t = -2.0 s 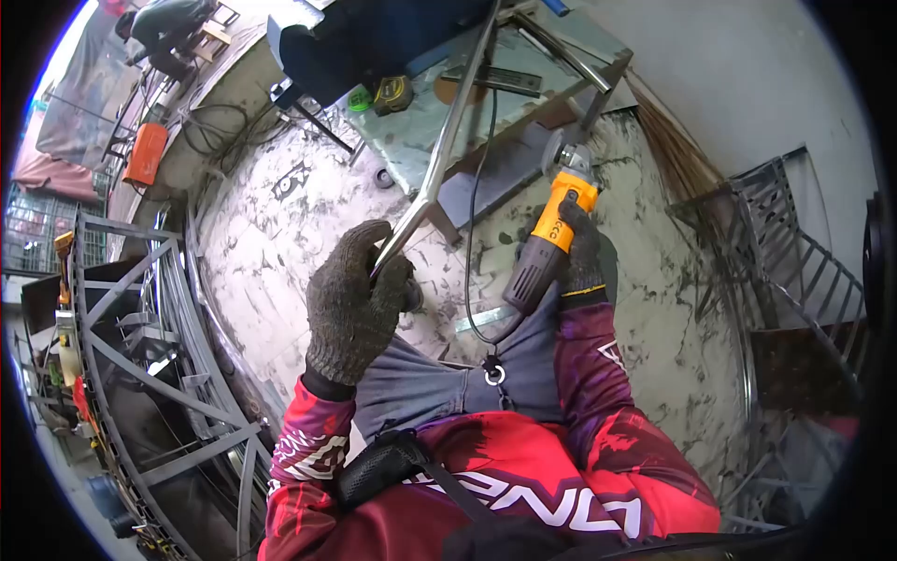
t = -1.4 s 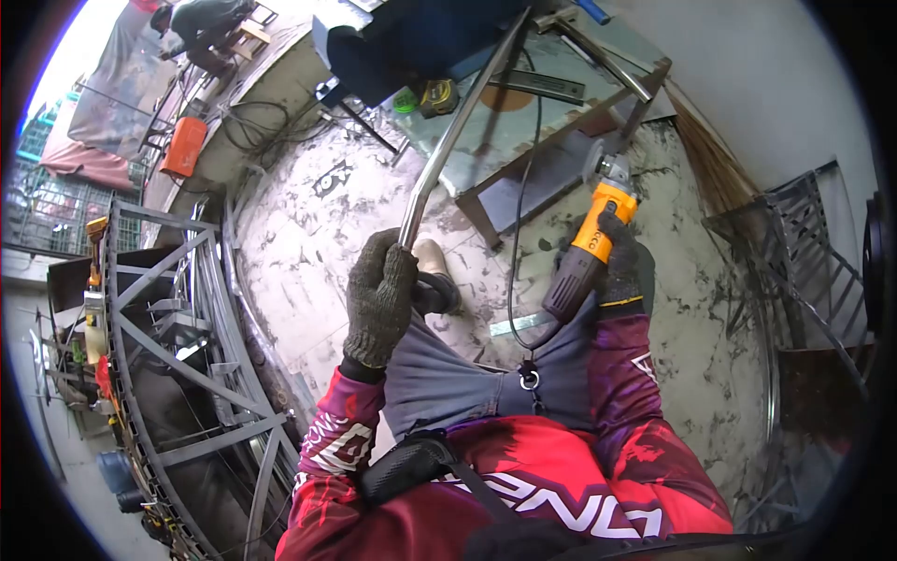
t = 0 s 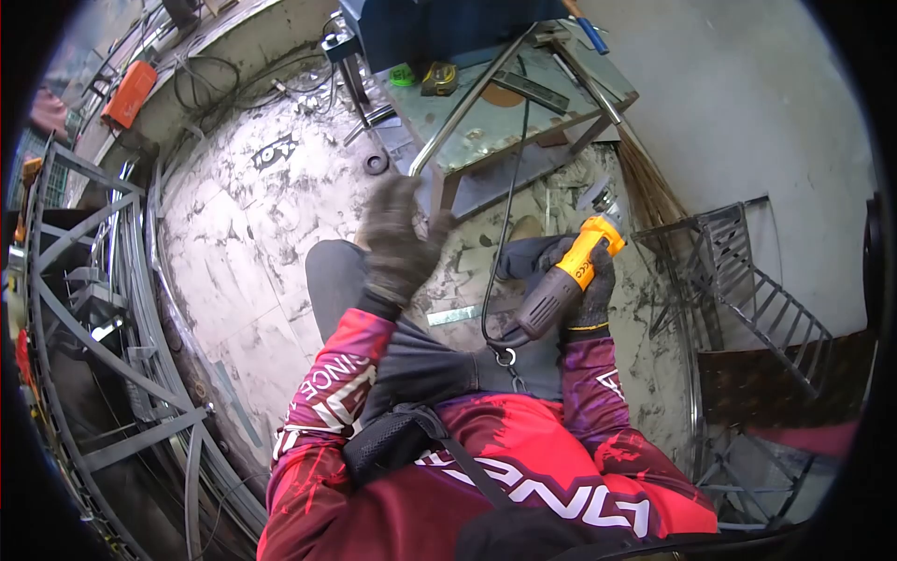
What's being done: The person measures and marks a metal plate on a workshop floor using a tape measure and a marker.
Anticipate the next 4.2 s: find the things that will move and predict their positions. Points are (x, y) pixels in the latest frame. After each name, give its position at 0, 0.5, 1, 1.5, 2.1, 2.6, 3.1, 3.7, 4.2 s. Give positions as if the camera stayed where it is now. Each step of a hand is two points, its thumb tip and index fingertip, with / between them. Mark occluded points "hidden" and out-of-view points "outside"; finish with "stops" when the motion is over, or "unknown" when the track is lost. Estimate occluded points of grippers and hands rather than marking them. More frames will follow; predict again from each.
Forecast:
orange angle grinder: (579, 266) (581, 239) (570, 244) (558, 239) (498, 241) (472, 233) (480, 242) (480, 222) (483, 230)
bent steel tube: (460, 109) (449, 128) (449, 128) (449, 128) (466, 129) (472, 133) (476, 127) stops
left hand: (445, 211)/(419, 177) (575, 293)/(554, 243) (569, 311)/(542, 259) (553, 294)/(530, 254) (433, 232)/(424, 231) (426, 237)/(418, 225) (423, 237)/(414, 228) (417, 229)/(409, 224) (418, 229)/(408, 225)
right hand: (600, 246)/(571, 243) (608, 222)/(586, 207) (587, 225)/(594, 205) (568, 243)/(539, 212) (486, 276)/(489, 229) (457, 272)/(458, 222) (472, 279)/(469, 237) (465, 263)/(461, 221) (473, 267)/(466, 224)

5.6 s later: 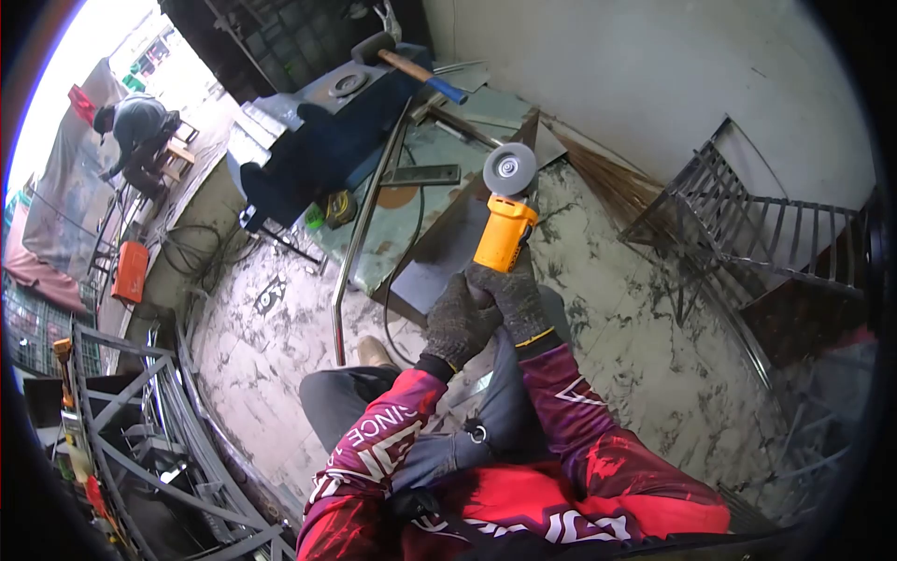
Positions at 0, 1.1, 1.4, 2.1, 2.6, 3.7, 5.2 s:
orange angle grinder: (499, 241) (495, 95) (491, 95) (496, 90) (504, 94) (509, 103) (509, 103)
bent steel tube: (364, 217) (367, 169) (360, 183) (352, 210) (351, 222) (234, 270) (368, 243)
left hand: (501, 309)/(469, 286) (384, 281)/(385, 266) (348, 282)/(335, 261) (341, 306)/(328, 295) (342, 323)/(329, 315) outside/(117, 536) (335, 333)/(334, 328)
right hand: (468, 270)/(493, 241) (501, 105)/(513, 110) (497, 107)/(508, 103) (507, 106)/(515, 106) (512, 107)/(523, 99) unknown

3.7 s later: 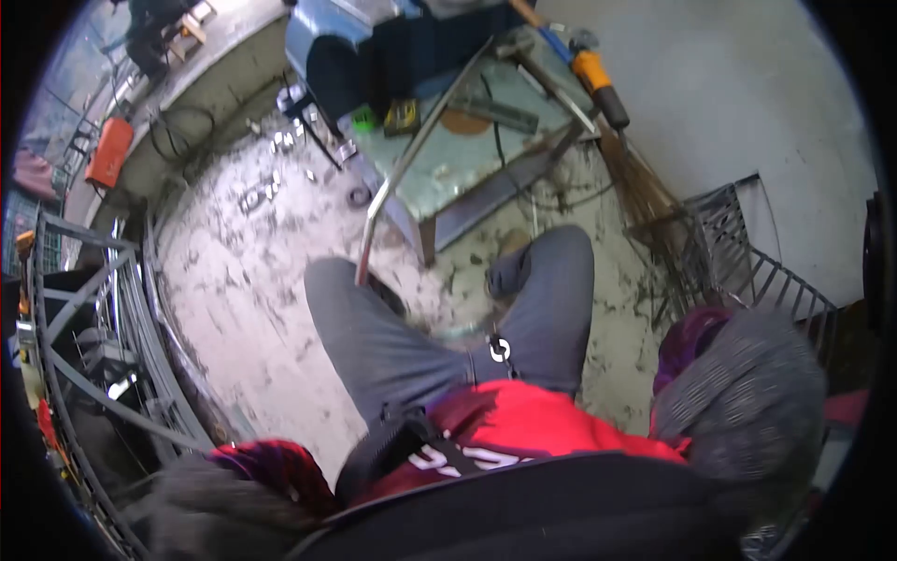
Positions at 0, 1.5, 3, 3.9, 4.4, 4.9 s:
bent steel tube: (406, 157) (420, 164) (499, 382) (514, 336) (500, 349) (490, 364)
folded shiny metal plate: (469, 213) (469, 213) (393, 200) hidden hidden (358, 177)

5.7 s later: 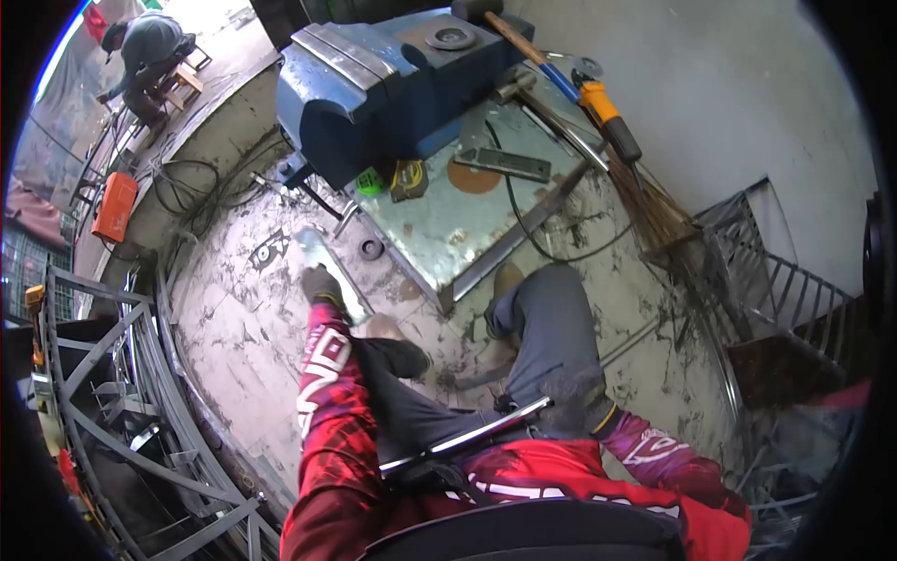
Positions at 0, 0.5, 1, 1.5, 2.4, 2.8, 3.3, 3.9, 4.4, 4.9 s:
bent steel tube: (516, 415) (516, 436) (516, 443) (524, 430) (506, 427) (512, 427) (516, 429) (500, 434) (510, 435) (512, 433)
folded shiny metal plate: (332, 275) (234, 325) (520, 408) (519, 318) (471, 253) (464, 257) (473, 243) (465, 246) (458, 246) (439, 241)
left hand: (326, 267)/(323, 272) (219, 316)/(219, 318) (500, 403)/(480, 399) (499, 314)/(475, 321) (466, 289)/(458, 234) (435, 301)/(421, 252) (435, 287)/(425, 238) (387, 270)/(386, 255) (367, 258)/(366, 245) (350, 261)/(339, 236)
right hand: (536, 414)/(547, 397) (551, 420)/(557, 407) (551, 435)/(557, 422) (553, 422)/(562, 412) (534, 427)/(541, 410) (534, 425)/(545, 409) (540, 430)/(548, 414) (528, 426)/(540, 409) (541, 425)/(551, 409) (539, 427)/(551, 409)

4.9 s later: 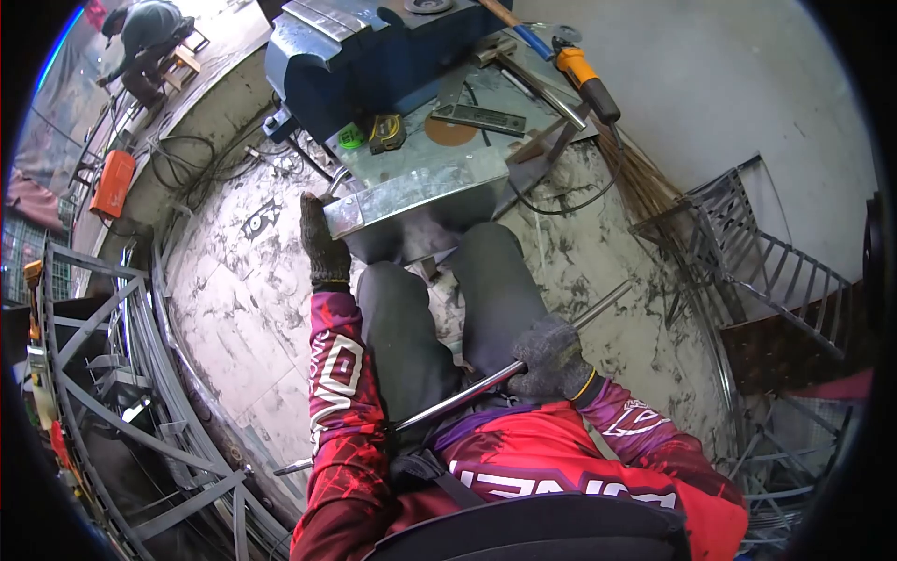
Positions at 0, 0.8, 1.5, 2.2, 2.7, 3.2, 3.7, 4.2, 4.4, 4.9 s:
bent steel tube: (484, 384) (467, 360) stops
left hand: (329, 210)/(319, 187) (322, 217)/(330, 211) (309, 213)/(328, 207) (308, 214)/(328, 207) (310, 211)/(331, 206) (316, 214)/(330, 207) (314, 217)/(333, 207) (302, 206)/(329, 197) (318, 214)/(335, 205) (327, 209)/(334, 199)
right hand: (512, 379)/(525, 360) (494, 335)/(498, 316) (491, 333)/(493, 315) (491, 332)/(494, 318) (491, 332)/(496, 316) (489, 324)/(495, 314) stops

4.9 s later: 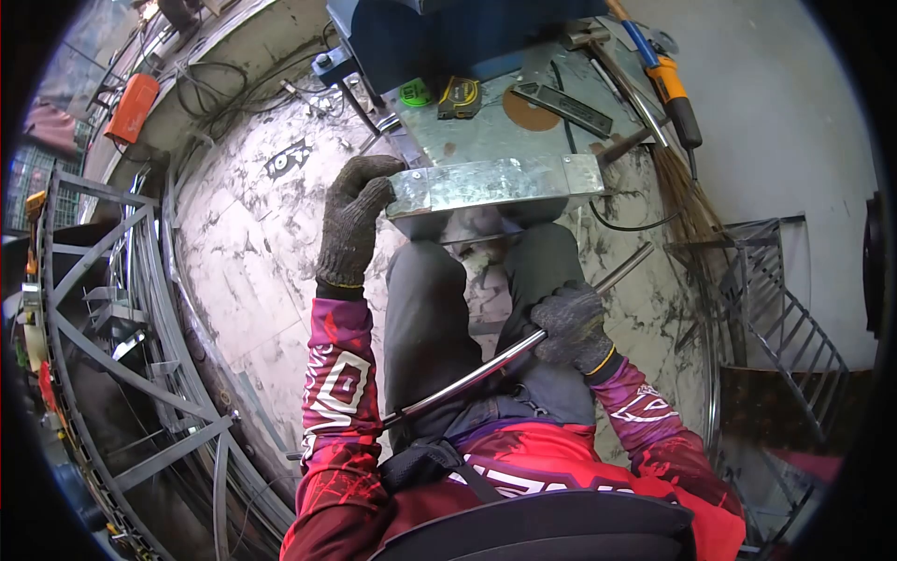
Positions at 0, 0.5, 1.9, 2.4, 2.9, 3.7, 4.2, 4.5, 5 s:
bent steel tube: (498, 360) (503, 381) (517, 383) stops
yellow and black tape measure: (460, 98) (460, 98) (542, 236) (624, 226) (629, 181) (623, 195) stops
left hand: (388, 180)/(396, 167) (366, 228)/(354, 212) (495, 239)/(477, 185) (413, 237)/(419, 232) (382, 200)/(383, 196) (367, 196)/(367, 186) (373, 194)/(369, 183) stops
right hand: (532, 333)/(543, 325) (557, 374)/(557, 353) (536, 262)/(523, 189) (609, 239)/(602, 198) (618, 190)/(610, 160) (621, 209)/(607, 165) (613, 203)/(609, 163) stops

